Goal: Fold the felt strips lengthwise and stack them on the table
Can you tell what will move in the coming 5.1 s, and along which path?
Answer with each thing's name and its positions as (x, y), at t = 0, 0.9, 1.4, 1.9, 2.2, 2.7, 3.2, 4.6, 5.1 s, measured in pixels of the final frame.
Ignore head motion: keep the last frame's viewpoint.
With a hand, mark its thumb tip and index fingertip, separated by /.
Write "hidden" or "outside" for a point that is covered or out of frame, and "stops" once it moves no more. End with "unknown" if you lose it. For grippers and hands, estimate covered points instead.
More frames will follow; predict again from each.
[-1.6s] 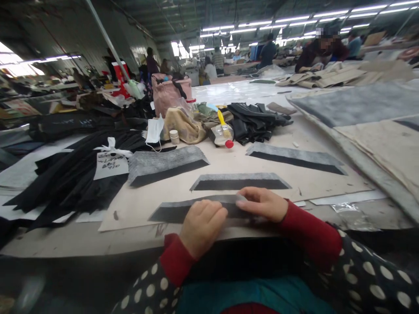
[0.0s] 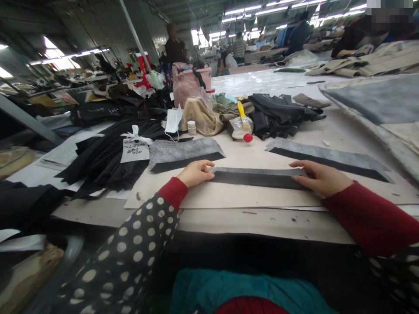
black felt strip: (255, 179) (250, 178) (251, 178) (256, 178) (280, 182) (234, 179) stops
grey-edged black felt strip: (255, 172) (253, 171) (255, 171) (260, 172) (291, 175) (238, 171) (239, 171) (240, 172) (243, 171)
left hand: (215, 177)/(216, 168) (214, 176)/(217, 165) (216, 176)/(220, 174) (220, 176)/(218, 177) (278, 176)/(277, 179) (299, 185)/(305, 187) (297, 187)/(308, 189) stops
right hand: (294, 177)/(290, 167) (295, 178)/(289, 168) (294, 178)/(288, 168) (301, 181)/(295, 181) (302, 183)/(293, 181) (315, 176)/(307, 176) (310, 182)/(314, 184) (319, 196)/(309, 191) (313, 182)/(298, 178)

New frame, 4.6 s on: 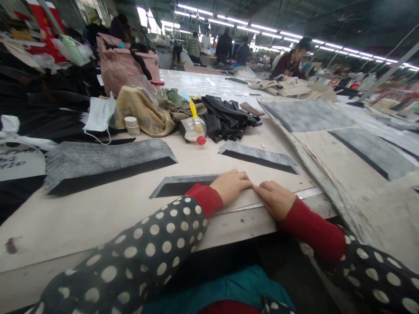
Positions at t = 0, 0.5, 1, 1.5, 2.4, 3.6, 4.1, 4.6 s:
left hand: (246, 188)/(253, 187) (247, 189)/(253, 187) (247, 189)/(252, 187) (246, 191)/(251, 190) (247, 192)/(250, 191) (232, 177)/(236, 175) (232, 176)/(236, 177) (233, 180)/(237, 181)
right hand: (260, 194)/(253, 191) (256, 183)/(245, 180) (257, 187)/(244, 181) (258, 185)/(245, 178) (250, 182)/(240, 178) (247, 179)/(240, 174) (245, 177)/(239, 176) (245, 183)/(238, 181)

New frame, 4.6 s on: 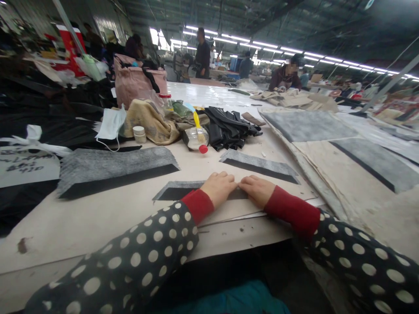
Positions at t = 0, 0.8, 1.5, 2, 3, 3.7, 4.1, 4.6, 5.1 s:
black felt strip: (183, 193) (226, 193) (216, 194) (216, 195) (199, 197) (191, 197) (186, 197) (218, 199) (202, 198)
grey-edged black felt strip: (193, 185) (229, 186) (219, 186) (217, 188) (202, 190) (192, 189) (186, 189) (221, 191) (202, 191)
left hand: (234, 188)/(238, 189) (222, 184)/(228, 184) (213, 182)/(220, 181) (211, 187)/(216, 189) (195, 187)/(204, 187) (185, 188)/(193, 188) (176, 187)/(183, 183) (172, 189)/(184, 190) (178, 196)/(182, 192)
right hand: (245, 191)/(239, 190) (245, 189)/(232, 184) (229, 190)/(233, 188) (225, 190)/(222, 189) (205, 193)/(210, 192) (199, 192)/(198, 192) (196, 191)/(192, 188) (189, 194)/(188, 195) (225, 194)/(221, 193)

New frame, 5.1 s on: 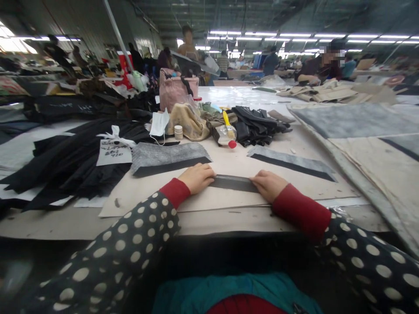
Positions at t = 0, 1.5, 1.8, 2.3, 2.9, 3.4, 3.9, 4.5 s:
black felt strip: (233, 184) (256, 212) (257, 215) (258, 215) (259, 215) (259, 216) (258, 217) (256, 216)
grey-edged black felt strip: (233, 178) (264, 211) (265, 214) (267, 214) (266, 214) stops
left hand: (214, 180)/(216, 178) (224, 166)/(228, 165) (222, 166)/(229, 167) (223, 169)/(228, 170) (233, 171)/(238, 161) (234, 171)/(237, 170) (235, 170)/(234, 172) (225, 166)/(222, 167)
right hand: (254, 183)/(250, 182) (236, 169)/(232, 166) (236, 169)/(231, 167) (238, 171)/(232, 171) (243, 162)/(241, 162) (245, 168)/(240, 169) (244, 171)/(240, 174) (239, 174)/(241, 170)

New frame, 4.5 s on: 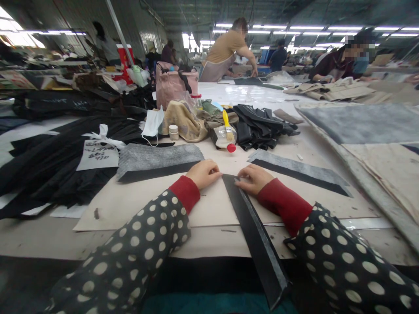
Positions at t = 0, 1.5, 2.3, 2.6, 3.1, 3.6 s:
black felt strip: (253, 235) (262, 234) (265, 234) (253, 221) (240, 200) (265, 98)
grey-edged black felt strip: (263, 235) (270, 232) (272, 233) (261, 219) (246, 196) (268, 91)
left hand: (221, 174)/(218, 175) (230, 178)/(232, 180) (234, 178)/(233, 181) (226, 169)/(225, 171) (211, 152)/(210, 156) (205, 155)/(208, 153)
right hand: (237, 183)/(239, 178) (233, 179)/(235, 183) (235, 175)/(238, 182) (232, 179)/(233, 184) (253, 209)/(252, 209) (299, 99)/(291, 96)

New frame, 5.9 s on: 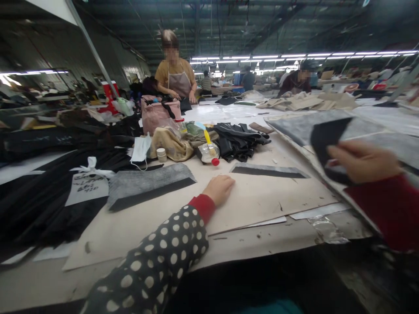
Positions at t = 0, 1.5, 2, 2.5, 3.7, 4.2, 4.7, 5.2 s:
grey-edged black felt strip: (331, 144) (221, 206) (221, 206) (221, 206) (221, 206) (220, 195) (218, 195) (215, 194)
black felt strip: hidden hidden hidden (137, 231) (225, 198) (222, 203) (219, 204) (216, 203)
left hand: (231, 186)/(235, 183) (182, 181)/(184, 183) unknown
right hand: (302, 164)/(300, 169) (182, 189)/(188, 188) (181, 186)/(188, 188) (197, 184)/(191, 215) (255, 188)/(254, 187) (252, 192)/(255, 194) stops

